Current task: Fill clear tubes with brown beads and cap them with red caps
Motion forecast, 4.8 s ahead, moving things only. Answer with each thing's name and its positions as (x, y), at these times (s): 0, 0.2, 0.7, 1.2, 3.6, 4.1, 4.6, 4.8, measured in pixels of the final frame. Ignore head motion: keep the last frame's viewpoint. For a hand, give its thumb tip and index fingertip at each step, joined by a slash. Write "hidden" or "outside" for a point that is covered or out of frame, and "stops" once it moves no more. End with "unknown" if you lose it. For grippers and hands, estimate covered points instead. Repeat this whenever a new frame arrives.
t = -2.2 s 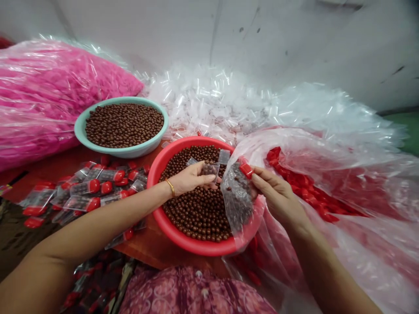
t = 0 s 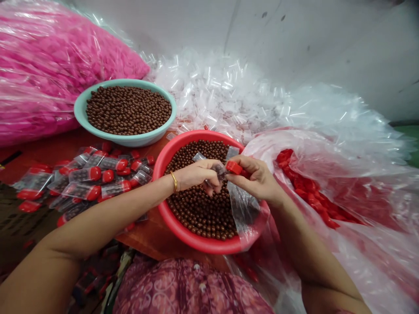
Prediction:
red cap: (234, 167) (238, 161) (224, 162) (230, 172) hidden hidden hidden hidden
clear plastic bag of red caps: (314, 194) (314, 194) (314, 194) (314, 194) (339, 209) (359, 201) (360, 211) (361, 217)
left hand: (218, 184)/(223, 177) (218, 179)/(223, 174) (223, 181)/(222, 175) (224, 187)/(220, 184) (269, 246)/(284, 209) (305, 241)/(318, 224) unknown
right hand: (224, 177)/(228, 173) (229, 168)/(230, 167) (228, 168)/(216, 159) (243, 152)/(223, 160) unknown

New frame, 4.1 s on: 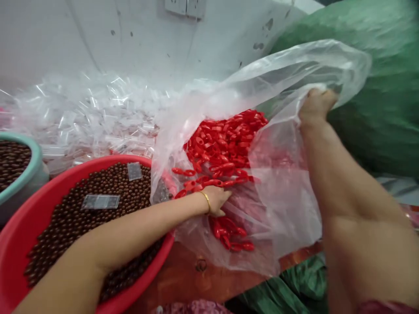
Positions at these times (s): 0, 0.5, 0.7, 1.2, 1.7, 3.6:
clear plastic bag of red caps: (239, 161) (233, 174) (229, 181) (201, 191) (209, 188) (217, 187)

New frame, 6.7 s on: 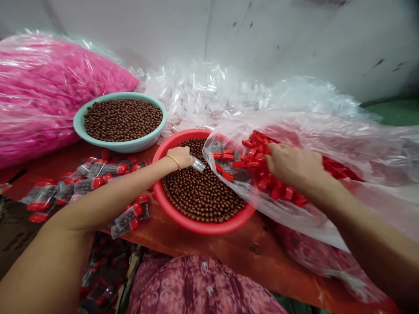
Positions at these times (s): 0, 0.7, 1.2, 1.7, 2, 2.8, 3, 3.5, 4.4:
clear plastic bag of red caps: (298, 174) (304, 181) (304, 181) (312, 177) (315, 178) (298, 175) stops
clear plastic tube: (194, 162) (189, 154) (184, 177) (201, 172) (210, 170) (208, 170) (207, 173) (208, 175) (202, 175)
clear plastic tube: (201, 167) (197, 161) (185, 168) stops
red cap: hidden hidden hidden hidden hidden (221, 161) (217, 165) (220, 169) (208, 174)
left hand: (197, 159)/(188, 156) (199, 152)/(192, 157) (180, 177)/(176, 180) (201, 184)/(204, 187) (211, 179)/(214, 174) (214, 178)/(214, 172) (214, 180)/(214, 175) (217, 184)/(213, 180) (206, 185)/(202, 184)
right hand: (269, 155)/(272, 155) (193, 170)/(197, 167) (229, 157)/(225, 153) (233, 177)/(233, 178) (246, 169)/(240, 166) (223, 166)/(216, 154) (222, 172)/(212, 160) (224, 173)/(216, 162) (216, 185)/(206, 170)

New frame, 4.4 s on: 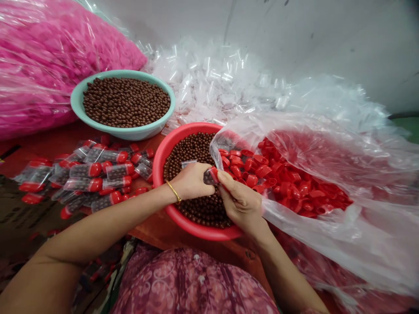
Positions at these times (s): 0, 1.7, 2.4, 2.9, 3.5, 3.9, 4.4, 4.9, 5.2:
clear plastic tube: (189, 163) (189, 163) (194, 166) (203, 169) (219, 174) (212, 172) stops
red cap: hidden (263, 186) (249, 193) (254, 187) (234, 168) (233, 164) (233, 164) (232, 167) (231, 167)
left hand: (211, 187)/(208, 186) (176, 163)/(175, 160) (189, 164)/(185, 166) (211, 177)/(218, 174) (225, 187)/(229, 177) (219, 183)/(215, 179) (220, 178)/(216, 175) (214, 180)/(212, 178) (217, 181)/(216, 177)
right hand: (223, 190)/(215, 173) (263, 188)/(259, 182) (244, 194)/(247, 189) (250, 192)/(252, 186) (235, 173)/(222, 167) (232, 170)/(224, 169) (232, 169)/(230, 178) (233, 172)/(232, 183) (233, 172)/(231, 183)

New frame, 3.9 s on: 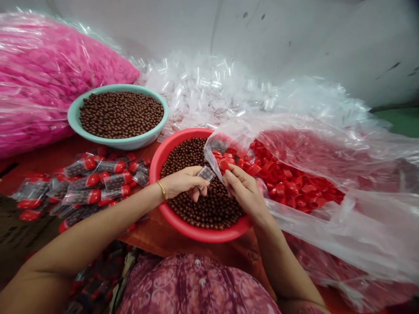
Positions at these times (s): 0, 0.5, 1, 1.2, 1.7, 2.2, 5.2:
red cap: (225, 166) (224, 166) (224, 169) (223, 169) (216, 172) (216, 175) hidden
left hand: (212, 185)/(209, 182) (213, 180)/(210, 178) (208, 183)/(207, 180) (211, 184)/(210, 180) (214, 191)/(214, 184) (215, 194)/(212, 187) (208, 115)/(209, 111)
right hand: (224, 171)/(217, 172) (224, 171)/(224, 180) (226, 173)/(226, 184) (225, 173)/(224, 184) (219, 180)/(207, 172) (226, 173)/(210, 174) (204, 99)/(203, 107)

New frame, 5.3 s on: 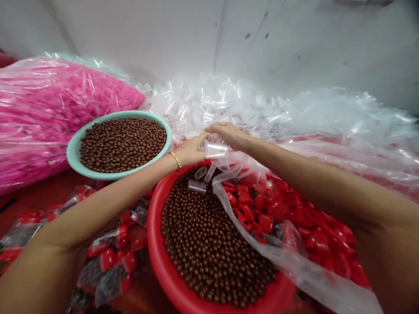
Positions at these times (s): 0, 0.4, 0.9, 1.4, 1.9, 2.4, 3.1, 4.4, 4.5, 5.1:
bunch of clear tubes: (212, 157) (201, 191) (202, 186) stops
clear plastic tube: hidden hidden hidden (195, 227) (209, 234) (231, 244) (221, 233) (227, 237) (225, 234) (221, 246)
red cap: hidden hidden hidden hidden (290, 224) (271, 228) (253, 243) (241, 227) (240, 231) (234, 250)
left hand: (212, 153)/(213, 141) (202, 214)/(206, 187) (180, 220)/(189, 215) (186, 231)/(182, 232) (219, 235)/(220, 230) (247, 276)/(240, 248) (238, 249)/(225, 237) (241, 258)/(236, 245) (238, 256)/(235, 243) (236, 271)/(223, 256)
right hand: (208, 127)/(206, 133) (204, 178)/(197, 159) (236, 299)/(224, 278) (253, 233)/(261, 233) (282, 245)/(281, 227) (274, 253)/(259, 237) (267, 245)/(267, 243) (251, 244)/(238, 218) (246, 248)/(233, 219) (245, 271)/(231, 243)

